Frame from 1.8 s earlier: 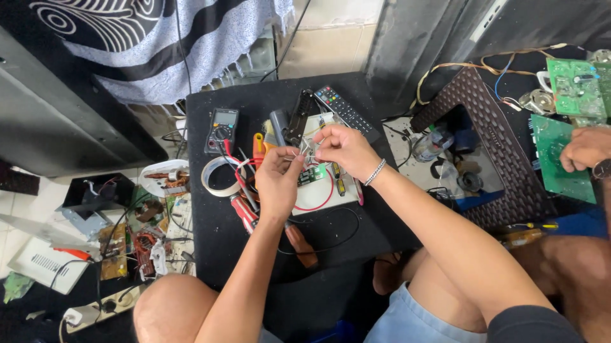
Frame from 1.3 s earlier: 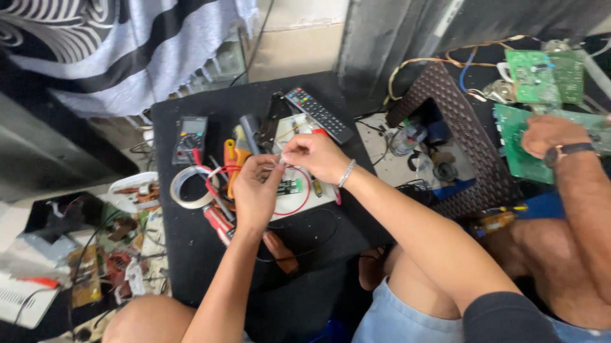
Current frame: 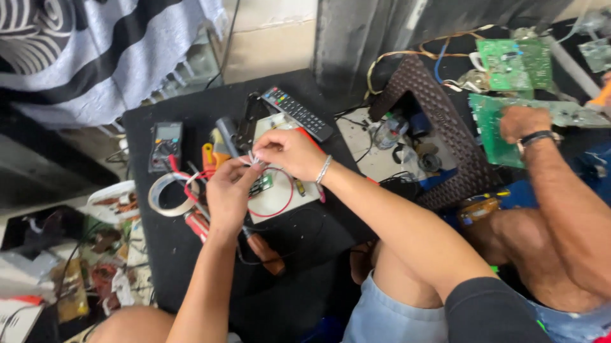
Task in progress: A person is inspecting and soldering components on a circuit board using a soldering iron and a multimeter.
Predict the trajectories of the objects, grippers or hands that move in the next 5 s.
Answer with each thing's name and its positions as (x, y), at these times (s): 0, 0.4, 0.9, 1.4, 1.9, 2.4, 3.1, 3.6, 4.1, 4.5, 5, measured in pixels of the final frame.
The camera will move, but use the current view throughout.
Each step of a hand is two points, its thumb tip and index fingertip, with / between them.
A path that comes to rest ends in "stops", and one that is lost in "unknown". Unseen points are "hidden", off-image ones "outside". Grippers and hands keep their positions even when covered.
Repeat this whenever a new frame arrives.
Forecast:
small green circuit board with white wires: (261, 182) (259, 183) (264, 185) (265, 182) (264, 184) (265, 185) (268, 183) (268, 182) (275, 190) (273, 196) (278, 204)
orange and grey soldering iron: hidden hidden hidden hidden hidden hidden hidden hidden (368, 168) (360, 178) (360, 178)
left hand: (258, 167)/(252, 160) (251, 163)/(252, 169) (253, 164)/(254, 170) (253, 162)/(254, 171) (255, 161)/(256, 171) (256, 162)/(258, 170) (257, 163)/(257, 173) (256, 162)/(251, 177) (270, 169)/(268, 173) (266, 179)/(263, 176) (278, 193)/(275, 187)
right hand: (255, 153)/(251, 148) (259, 152)/(260, 156) (265, 147)/(271, 155) (270, 149)/(266, 156) (265, 150)/(270, 157) (275, 135)/(269, 143) (269, 162)/(262, 158) (269, 150)/(274, 156) unknown

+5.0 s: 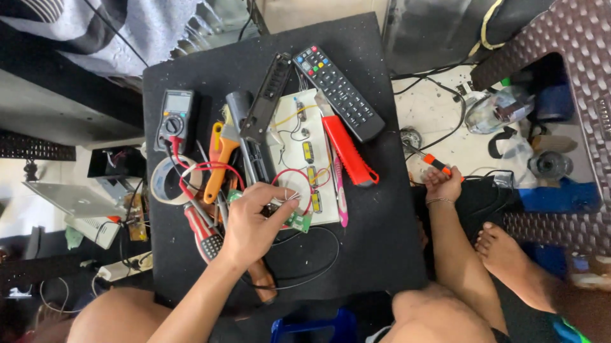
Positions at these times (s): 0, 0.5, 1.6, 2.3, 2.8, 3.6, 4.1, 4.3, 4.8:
small green circuit board with white wires: (294, 219) (303, 224) (314, 228) (311, 230) (305, 236) stops
orange and grey soldering iron: (437, 165) (518, 136) (321, 233) (322, 232) (308, 243) (306, 246) (317, 238) stops
left hand: (297, 203)/(295, 195) (305, 202)/(299, 210) (312, 208)/(309, 202) (311, 209)/(308, 203) (302, 211)/(298, 212) (300, 211)/(296, 215) (303, 211)/(300, 209) stops
right hand: (456, 165)/(446, 171) (591, 133)/(572, 103) (411, 147)/(403, 155) (405, 149)/(399, 158) (402, 154)/(392, 172) (406, 154)/(396, 172) (416, 149)/(406, 165) stops

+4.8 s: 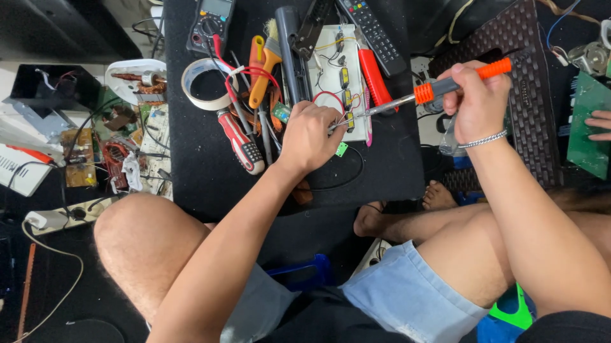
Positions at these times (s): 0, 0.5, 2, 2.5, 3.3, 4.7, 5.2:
left hand: (344, 124)/(337, 126) (344, 123)/(336, 127) (345, 118)/(336, 127) (344, 108)/(341, 114) (342, 110)/(339, 118) stops
right hand: (455, 68)/(443, 82) (457, 66)/(444, 80) (457, 65)/(443, 79) (461, 64)/(447, 77) (457, 66)/(444, 76) (444, 69)/(433, 80) (443, 71)/(433, 81)

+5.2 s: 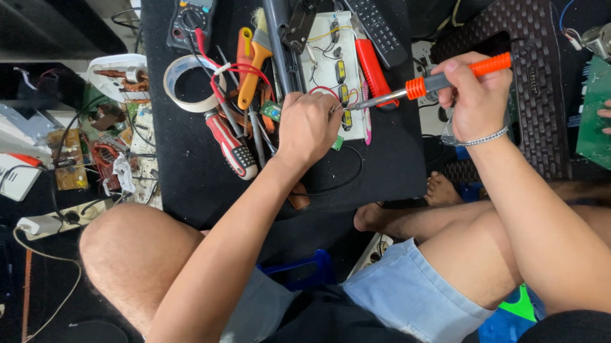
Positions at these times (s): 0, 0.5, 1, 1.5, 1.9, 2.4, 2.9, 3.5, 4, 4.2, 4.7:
right hand: (448, 63)/(437, 74) (445, 74)/(436, 78) stops

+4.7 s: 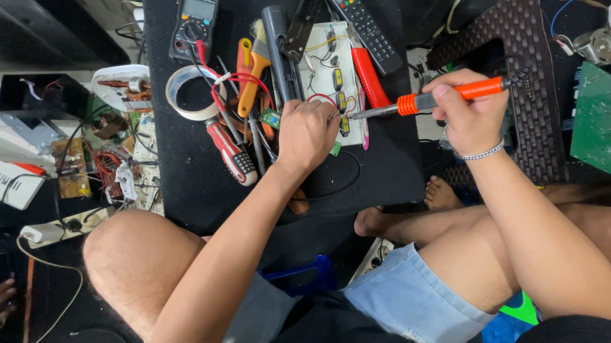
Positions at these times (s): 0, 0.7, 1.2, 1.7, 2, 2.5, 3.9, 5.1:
orange and grey soldering iron: (416, 103) (426, 100) (435, 99) (447, 92) (441, 89) (439, 89) (414, 90) (410, 91)
right hand: (439, 85)/(429, 88) (446, 83)/(441, 87) (452, 82)/(447, 86) (462, 78)/(454, 83) (459, 73)/(455, 76) (463, 70)/(455, 75) (436, 71)/(427, 76) (431, 73)/(421, 79)

